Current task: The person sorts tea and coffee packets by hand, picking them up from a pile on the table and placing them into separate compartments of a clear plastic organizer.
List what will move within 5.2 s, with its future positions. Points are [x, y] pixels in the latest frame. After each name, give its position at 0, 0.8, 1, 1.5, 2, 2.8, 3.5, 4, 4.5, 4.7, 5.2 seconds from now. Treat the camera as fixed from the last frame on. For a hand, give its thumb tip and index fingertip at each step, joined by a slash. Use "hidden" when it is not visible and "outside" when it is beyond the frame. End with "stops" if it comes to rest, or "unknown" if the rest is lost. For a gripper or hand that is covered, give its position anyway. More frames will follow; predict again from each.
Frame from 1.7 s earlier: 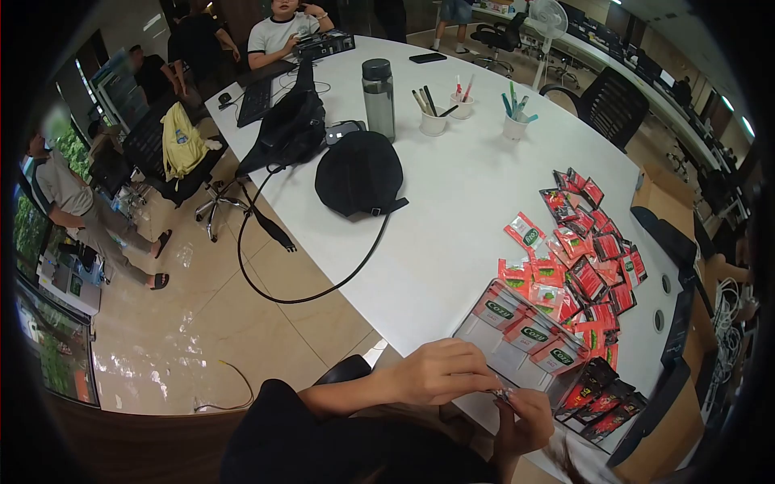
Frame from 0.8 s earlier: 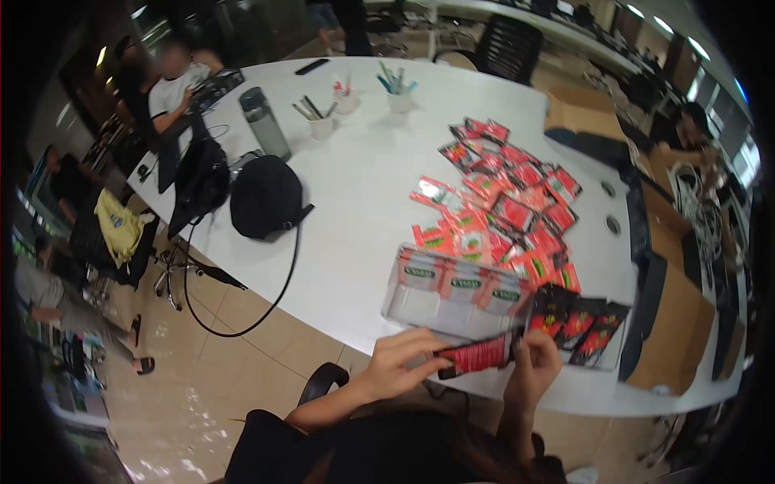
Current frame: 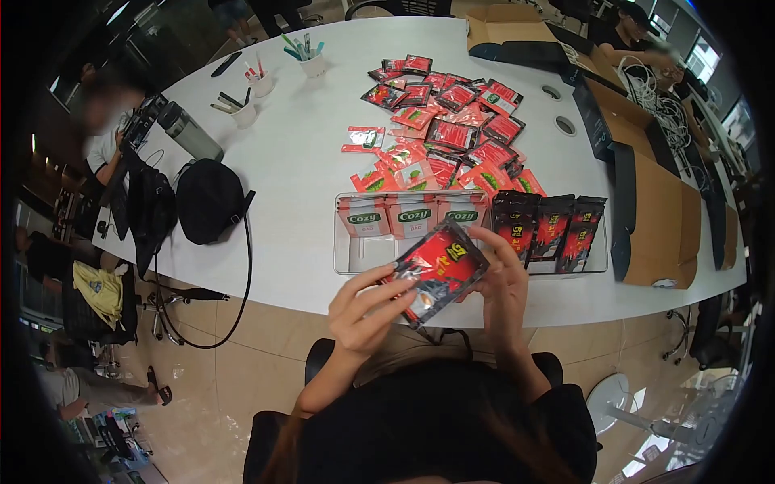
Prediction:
black and red coffee packet: [438, 271] [510, 243] [503, 244] stops
red Cozy tea packet: [373, 183] [373, 183] [373, 183] [373, 183] [373, 183] [373, 183] [373, 183] [363, 176] [359, 169] [353, 170] [329, 155]
pale red tea packet: [414, 177] [414, 177] [414, 177] [414, 177] [414, 177] [414, 177] [414, 177] [412, 174] [448, 133] [422, 140] [422, 140]
left hand: [403, 294]/[411, 291] [348, 272]/[329, 244] [349, 271]/[330, 244] [352, 272]/[332, 248] [355, 277]/[336, 254] [356, 282]/[340, 263] [311, 202]/[314, 189] [367, 190]/[360, 166] [364, 181]/[345, 151] [364, 181]/[344, 151] [332, 159]/[320, 140]
right hand: [463, 273]/[474, 231] [526, 251]/[531, 227] [503, 277]/[510, 267] [501, 280]/[502, 262] [497, 270]/[498, 262] [395, 183]/[379, 147] [421, 172]/[420, 155] [434, 179]/[439, 160] [468, 132]/[456, 116] [427, 123]/[427, 112] [408, 120]/[412, 112]

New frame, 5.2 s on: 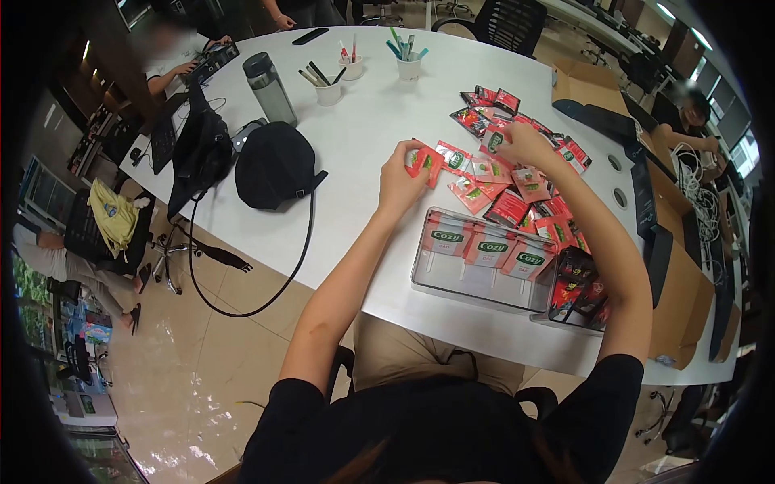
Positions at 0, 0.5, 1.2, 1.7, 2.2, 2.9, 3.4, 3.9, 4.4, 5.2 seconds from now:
red Cozy tea packet: [494, 142] [491, 157] [468, 137] [426, 139] [428, 122] [482, 151] [546, 285] [377, 312] [363, 328] [430, 321]
red Cozy tea packet: [423, 163] [412, 153] [408, 152] [399, 154] [419, 149] [420, 147] [407, 145] [410, 152] [418, 161] [425, 157]
red Cozy tea packet: hidden hidden hidden hidden [427, 160] [416, 161] [404, 154] [401, 158] [408, 166] [409, 153]
red Cozy tea packet: [453, 159] [453, 159] [453, 159] [437, 165] hidden hidden hidden hidden hidden hidden
left hand: [425, 169]/[418, 146] [415, 161]/[409, 135] [412, 166]/[421, 141] [418, 146]/[402, 144] [421, 140]/[431, 142] [419, 146]/[425, 150] [406, 144]/[414, 151] [408, 148]/[416, 155] [417, 159]/[421, 167] [418, 155]/[421, 161]
right hand: [500, 155]/[504, 149] [496, 164]/[501, 155] [469, 153]/[474, 146] [431, 150]/[425, 138] [435, 128]/[434, 127] [504, 154]/[495, 137] [564, 302]/[569, 284] [387, 330]/[376, 326] [377, 345]/[357, 342] [443, 335]/[448, 323]

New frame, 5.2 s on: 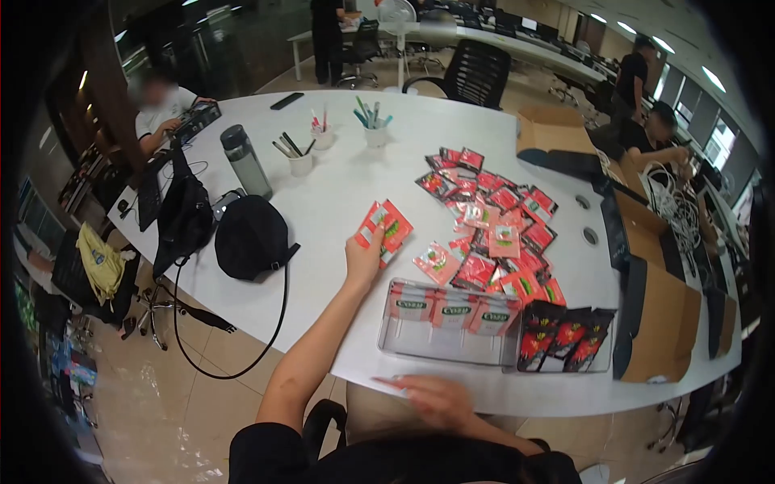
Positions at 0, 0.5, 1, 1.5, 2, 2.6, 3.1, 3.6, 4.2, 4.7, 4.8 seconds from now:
red Cozy tea packet: [394, 384] [515, 318] [462, 303] [453, 304] [427, 305] [409, 308] stops
red Cozy tea packet: [387, 229] [397, 233] [397, 233] [399, 231] [399, 230] [401, 230] [401, 230] [389, 229] [394, 214] [427, 231] [435, 242]
red Cozy tea packet: [373, 225] [383, 227] [382, 226] [384, 225] [385, 226] [386, 225] [386, 226] [382, 231] [389, 222] stops
left hand: [381, 227]/[385, 232] [390, 230]/[393, 236] [391, 230]/[393, 238] [393, 231]/[394, 237] [393, 230]/[395, 239] [394, 230]/[396, 239] [395, 230]/[397, 237] [397, 229]/[403, 224] [396, 222]/[408, 228] [389, 219]/[397, 213] [385, 218]/[392, 215]
right hand: [407, 396]/[409, 386] [518, 332]/[542, 299] [478, 323]/[479, 307] [469, 325]/[461, 310] [436, 318]/[440, 300] [404, 316]/[395, 296] [405, 315]/[399, 285] [406, 249]/[398, 212] [408, 226]/[397, 195] [437, 238]/[432, 230] [455, 253]/[448, 243]

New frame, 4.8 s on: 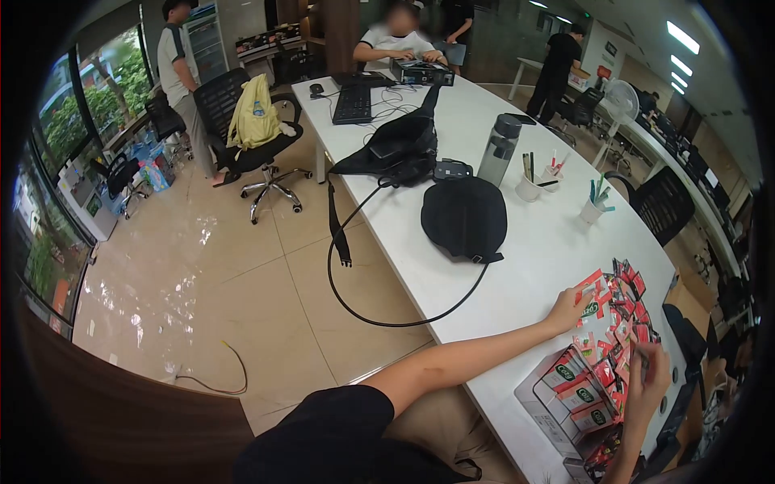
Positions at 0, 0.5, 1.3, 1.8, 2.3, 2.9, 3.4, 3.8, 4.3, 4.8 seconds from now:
red Cozy tea packet: [637, 342] [621, 411] [600, 397] [593, 395] [597, 403] [595, 401] [583, 393] [580, 395] [581, 391] [575, 388]
left hand: [592, 293]/[592, 294] [574, 271]/[580, 294] [575, 282]/[580, 284] [578, 300]/[573, 280] [579, 298]/[578, 289] [579, 293]/[575, 279] [583, 293]/[581, 285] stops
right hand: [642, 358]/[644, 349] [634, 410]/[644, 394] [618, 395]/[632, 379] [611, 412]/[617, 396] [611, 412]/[613, 402] [611, 410]/[617, 408] [589, 404]/[599, 398] [586, 403]/[600, 398] [583, 404]/[605, 388] [570, 407]/[584, 402]

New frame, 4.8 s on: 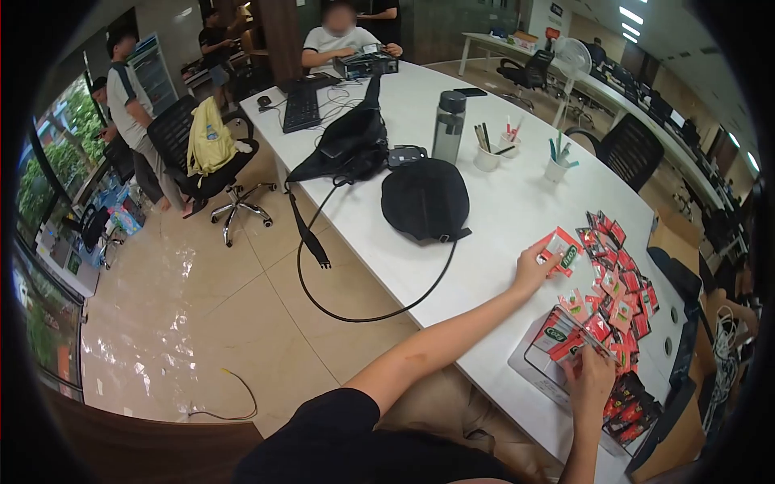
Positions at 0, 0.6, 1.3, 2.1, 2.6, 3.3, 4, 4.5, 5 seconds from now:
red Cozy tea packet: [561, 252] [581, 259] [610, 288] [598, 382] [593, 385] [587, 389] [587, 389] [593, 387] [599, 375]
red Cozy tea packet: hidden hidden [588, 267] [574, 281] [558, 270] [559, 266] [578, 259] [568, 300] [566, 309]
left hand: [560, 254]/[556, 243] [577, 265]/[578, 253] [583, 287]/[589, 275] [567, 281]/[559, 236] [560, 275]/[560, 239] [558, 268]/[554, 241] [558, 248]/[556, 232] [546, 287]/[548, 267] [547, 305]/[553, 283]
right hand: [567, 368]/[580, 360] [599, 341]/[600, 346] [626, 298]/[629, 285] [606, 386]/[612, 364] [567, 388]/[573, 378] outside [538, 482]/[534, 472] [570, 390]/[573, 411] [574, 386]/[582, 392]

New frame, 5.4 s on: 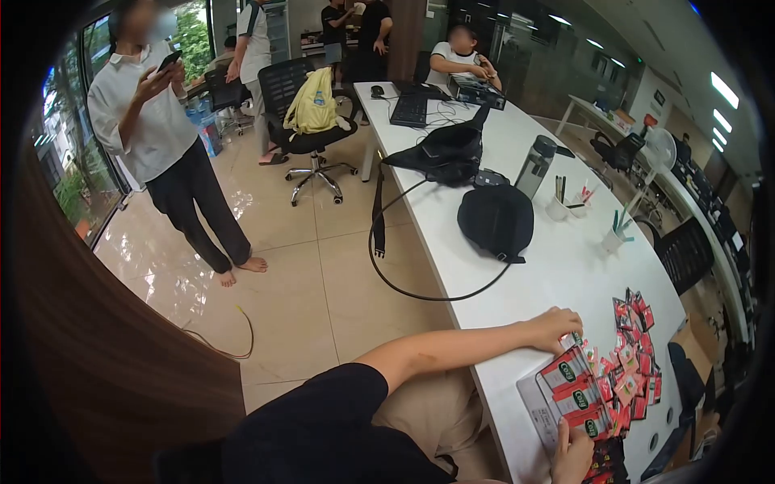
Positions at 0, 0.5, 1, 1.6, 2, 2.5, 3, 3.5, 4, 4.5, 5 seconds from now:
red Cozy tea packet: [570, 340] hidden hidden hidden [576, 308] stops
pale red tea packet: [626, 387] [626, 387] [626, 387] [616, 372] [611, 341] hidden hidden hidden hidden hidden hidden
black and red coffee packet: hidden hidden [660, 337] [660, 337] [663, 334] [666, 331] [668, 312] [675, 308] [700, 302] hidden [642, 462]
black and red coffee packet: hidden hidden hidden [649, 360] [649, 360] [649, 360] [640, 361] [652, 352] [659, 338] [599, 395] [566, 432]
black and red coffee packet: hidden hidden hidden hidden hidden hidden hidden [658, 359] [668, 360] [653, 424] [599, 466]
left hand: [561, 353]/[580, 339] [586, 356]/[594, 354] [591, 344]/[599, 334] [590, 342]/[600, 332] [589, 355]/[601, 345] [595, 334]/[612, 327] [599, 327]/[605, 310] [604, 318]/[612, 290] [619, 294]/[627, 296] [605, 382]/[604, 381] [560, 420]/[564, 418]
right hand: [566, 422]/[565, 436] [600, 439]/[603, 431] [641, 405]/[647, 396] [615, 387]/[616, 365] [631, 403]/[638, 387] [640, 398]/[641, 386] [649, 375]/[648, 352] [659, 359]/[660, 348] [668, 349]/[668, 342] [659, 421]/[663, 407] [592, 475]/[609, 462]

